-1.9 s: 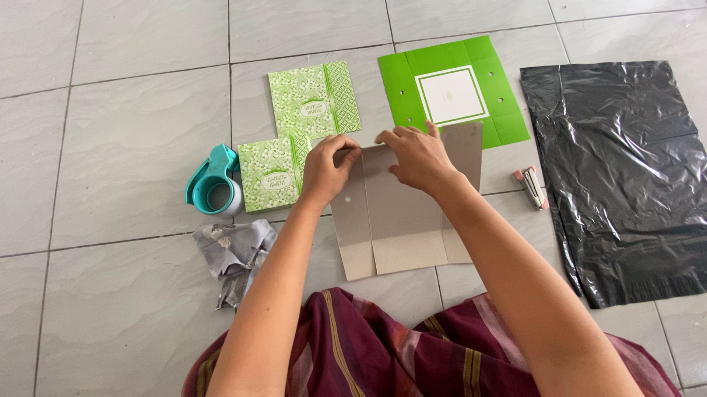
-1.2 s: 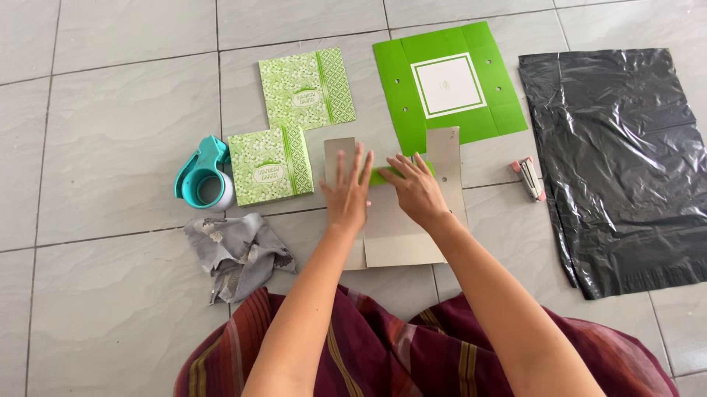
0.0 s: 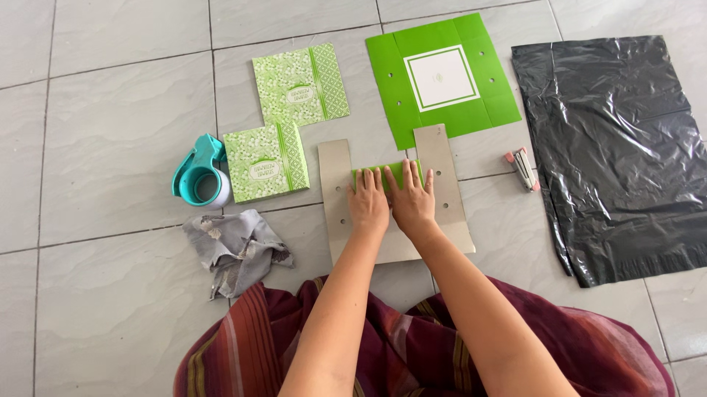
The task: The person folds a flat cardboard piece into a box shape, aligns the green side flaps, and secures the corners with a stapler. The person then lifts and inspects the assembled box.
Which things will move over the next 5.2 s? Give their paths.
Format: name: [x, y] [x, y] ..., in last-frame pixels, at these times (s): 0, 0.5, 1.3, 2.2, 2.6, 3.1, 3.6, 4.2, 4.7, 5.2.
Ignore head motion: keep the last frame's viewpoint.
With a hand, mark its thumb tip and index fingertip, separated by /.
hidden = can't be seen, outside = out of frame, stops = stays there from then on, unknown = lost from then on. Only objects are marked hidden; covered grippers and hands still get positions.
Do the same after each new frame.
left hand: [389, 202]/[375, 167] [386, 212]/[373, 171] [383, 196]/[382, 164] [356, 210]/[364, 167] [375, 207]/[372, 177] [386, 221]/[368, 178] [383, 221]/[364, 179] [385, 219]/[371, 179] [386, 225]/[371, 179] [391, 224]/[354, 175]
right hand: [388, 194]/[386, 163] [392, 194]/[386, 168] [391, 201]/[387, 171] [389, 214]/[397, 168] [382, 207]/[384, 178] [385, 215]/[407, 172] [385, 217]/[412, 174] [386, 218]/[381, 183] [387, 223]/[415, 173] [387, 218]/[425, 166]

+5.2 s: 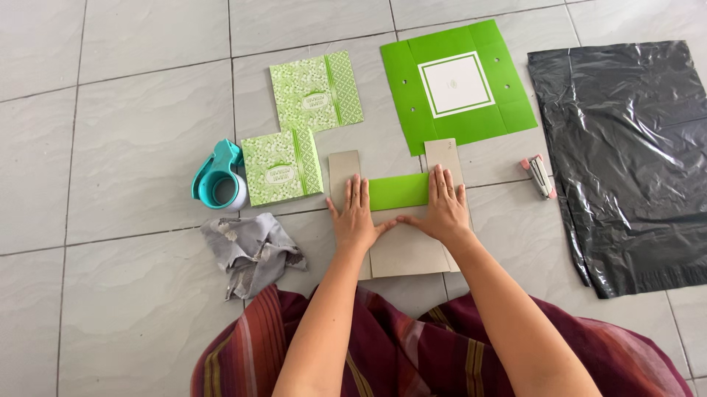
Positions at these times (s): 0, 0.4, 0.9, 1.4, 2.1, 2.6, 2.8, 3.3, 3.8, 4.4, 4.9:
left hand: [400, 228]/[364, 179] [400, 228]/[367, 179] [399, 227]/[381, 184] [380, 226]/[376, 185] [355, 208]/[349, 143] [348, 207]/[349, 187] [362, 220]/[351, 190] [354, 208]/[348, 179] [352, 208]/[353, 182] [345, 191]/[344, 192] [397, 209]/[390, 180]
right hand: [396, 221]/[435, 170] [395, 220]/[424, 175] [395, 222]/[400, 182] [410, 208]/[397, 173] [443, 187]/[428, 128] [451, 192]/[441, 182] [453, 205]/[444, 186] [435, 199]/[435, 174] [455, 207]/[435, 175] [452, 205]/[445, 172] [452, 204]/[435, 175]

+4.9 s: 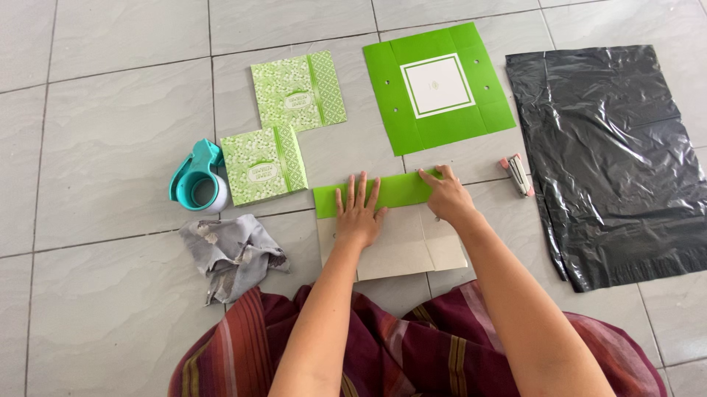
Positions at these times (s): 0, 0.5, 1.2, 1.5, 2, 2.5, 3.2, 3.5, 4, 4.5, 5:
left hand: [386, 207]/[378, 178] [390, 213]/[368, 181] [357, 215]/[332, 184] [338, 208]/[334, 185] [338, 214]/[328, 185] [344, 209]/[329, 187] [347, 208]/[333, 186] [348, 211]/[335, 188] [342, 207]/[349, 181] [341, 207]/[354, 182] [365, 211]/[354, 186]
right hand: [440, 201]/[423, 173] [387, 207]/[389, 181] [361, 210]/[360, 187] [348, 207]/[346, 183] [371, 210]/[351, 181] [361, 215]/[344, 189] [385, 212]/[369, 184] [392, 211]/[370, 187] [402, 165]/[402, 153] [421, 201]/[425, 189] [411, 200]/[416, 174]

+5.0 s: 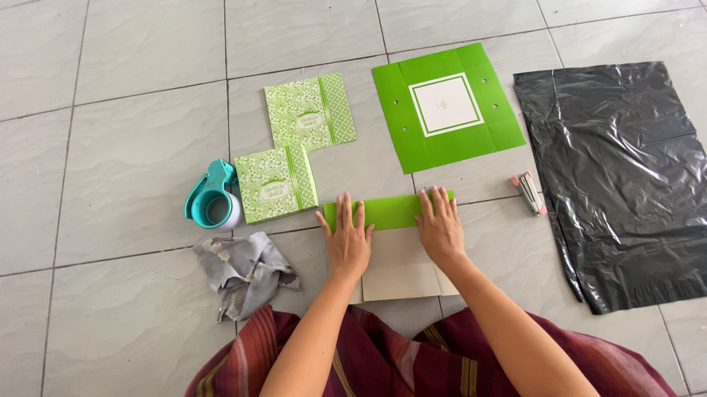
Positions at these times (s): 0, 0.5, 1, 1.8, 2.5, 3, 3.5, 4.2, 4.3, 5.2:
left hand: [372, 225]/[361, 201] [374, 223]/[375, 197] [376, 225]/[335, 198] [374, 225]/[353, 196] [370, 228]/[374, 200] [376, 228]/[383, 197] [377, 228]/[353, 203] [382, 236]/[361, 205] [380, 234]/[371, 204] [374, 234]/[364, 204]
right hand: [417, 214]/[423, 189] [389, 227]/[390, 199] [409, 218]/[441, 186] [404, 221]/[404, 191] [412, 227]/[399, 195] [395, 225]/[392, 194] [411, 222]/[426, 186] [414, 233]/[441, 192] [412, 230]/[436, 193] [417, 216]/[427, 189]

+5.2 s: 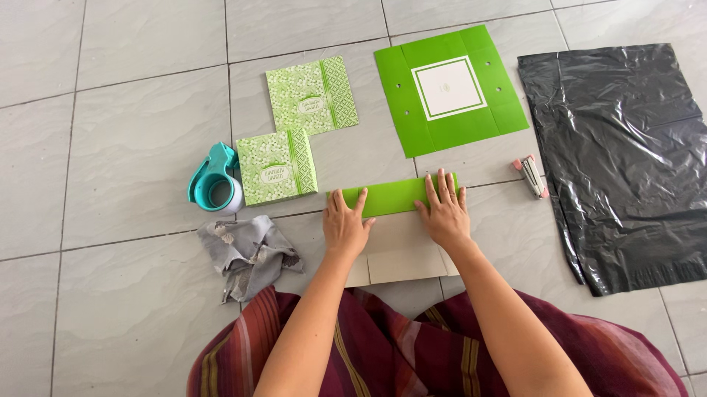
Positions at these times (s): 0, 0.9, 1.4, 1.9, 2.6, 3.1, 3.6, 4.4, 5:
left hand: [374, 219]/[365, 190] [372, 219]/[368, 190] [373, 222]/[371, 193] [375, 226]/[371, 196] [373, 223]/[348, 190] [373, 225]/[357, 190] [378, 222]/[368, 188] [375, 220]/[373, 189] [377, 224]/[381, 194]
right hand: [418, 202]/[428, 175] [383, 213]/[376, 187] [399, 206]/[398, 180] [424, 207]/[429, 185] [420, 203]/[445, 176] [413, 207]/[412, 178] [376, 220]/[375, 188] [429, 223]/[436, 190] [419, 217]/[420, 186]

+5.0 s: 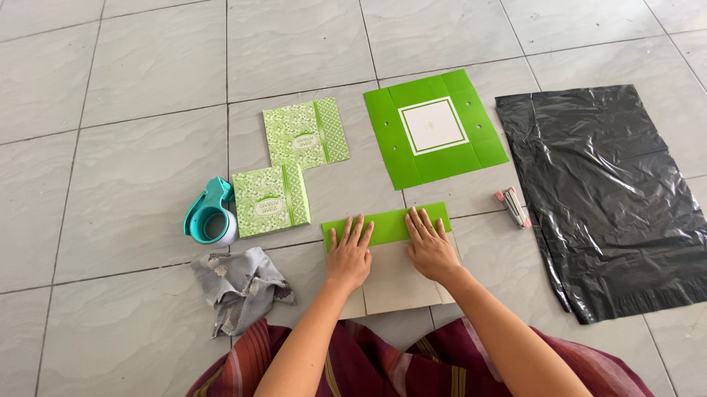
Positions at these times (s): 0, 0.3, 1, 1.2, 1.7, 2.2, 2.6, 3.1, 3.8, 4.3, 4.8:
green and grey cardboard box blank: [392, 247] [392, 248] [391, 254] [389, 261] [394, 227] [387, 209] [368, 179] [375, 204] [362, 193] [361, 175] [374, 175]
left hand: [367, 252]/[371, 224] [380, 257]/[370, 223] [377, 260]/[360, 217] [356, 231]/[354, 219] [332, 212]/[339, 200] [330, 209]/[329, 200] [321, 203]/[310, 196] [311, 200]/[287, 188] [300, 206]/[306, 206] [318, 214]/[311, 214] [337, 225]/[333, 209]
right hand: [408, 245]/[408, 216] [400, 248]/[407, 215] [403, 246]/[415, 209] [420, 233]/[445, 189] [447, 210]/[450, 189] [461, 188]/[504, 149] [439, 201]/[435, 183] [440, 204]/[436, 190] [425, 201]/[479, 154] [423, 202]/[433, 173] [456, 184]/[445, 180]

